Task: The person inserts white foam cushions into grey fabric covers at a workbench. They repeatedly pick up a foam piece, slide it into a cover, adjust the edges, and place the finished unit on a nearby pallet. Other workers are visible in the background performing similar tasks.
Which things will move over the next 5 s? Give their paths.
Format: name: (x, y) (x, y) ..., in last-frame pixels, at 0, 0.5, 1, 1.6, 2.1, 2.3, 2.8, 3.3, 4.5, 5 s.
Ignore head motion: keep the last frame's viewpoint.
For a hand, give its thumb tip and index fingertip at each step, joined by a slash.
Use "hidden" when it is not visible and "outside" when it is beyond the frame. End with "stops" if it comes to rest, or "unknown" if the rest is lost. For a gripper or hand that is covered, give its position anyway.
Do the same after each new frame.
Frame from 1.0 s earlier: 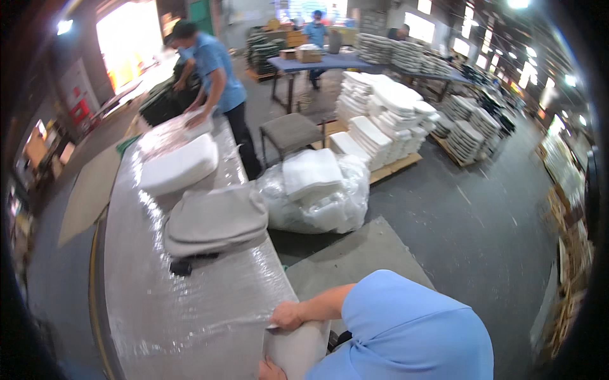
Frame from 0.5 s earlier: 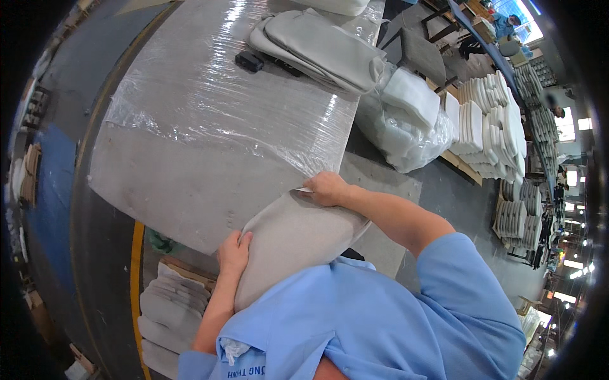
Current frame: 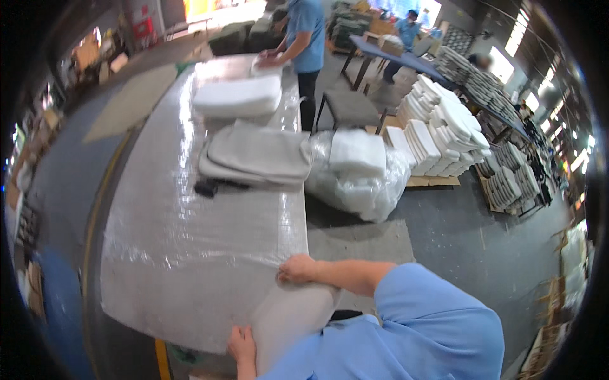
foam cushion in grey fabric cover: (288, 320) (288, 310) (268, 280) (277, 320) (292, 316) (288, 318) (290, 313) (285, 314) (303, 328) (295, 326)
left hand: (247, 327)/(240, 333) (222, 323)/(220, 323) (221, 338)/(240, 329) (255, 319)/(257, 321) (267, 307)/(262, 308) (256, 313)/(252, 312) (255, 308)/(251, 308) (249, 345)/(235, 345) (250, 358)/(265, 360) (237, 354)/(244, 356)
right hand: (278, 278)/(286, 272) (315, 263)/(321, 256) (302, 297)/(292, 264) (309, 329)/(277, 341) (269, 309)/(260, 302) (260, 313)/(260, 306) (259, 306)/(258, 300) (308, 277)/(313, 263) (308, 264)/(323, 268) (301, 260)/(315, 268)

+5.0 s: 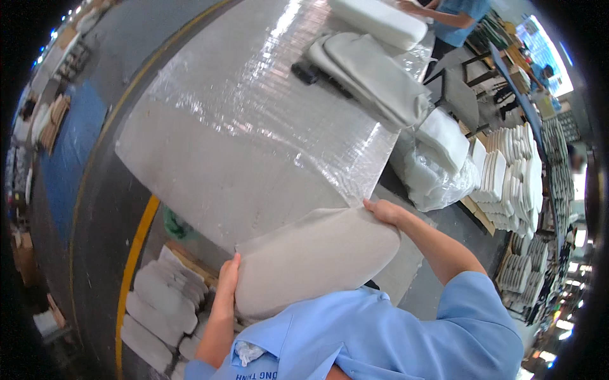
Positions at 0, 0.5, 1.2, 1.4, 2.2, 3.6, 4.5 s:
foam cushion in grey fabric cover: (314, 258) (338, 201) (351, 209) (354, 208) (351, 210) (341, 203) (357, 201)
left hand: (238, 253)/(242, 258) (302, 297)/(274, 252) (324, 235)/(333, 209) (328, 220)/(337, 196) (366, 186)/(365, 158) (384, 137)/(389, 133) (393, 115)/(392, 117)
right hand: (363, 199)/(366, 215) (431, 129)/(398, 130) (397, 122)/(386, 131) (397, 115)/(386, 124) (397, 120)/(377, 124) (387, 129)/(372, 136) (432, 143)/(413, 136)

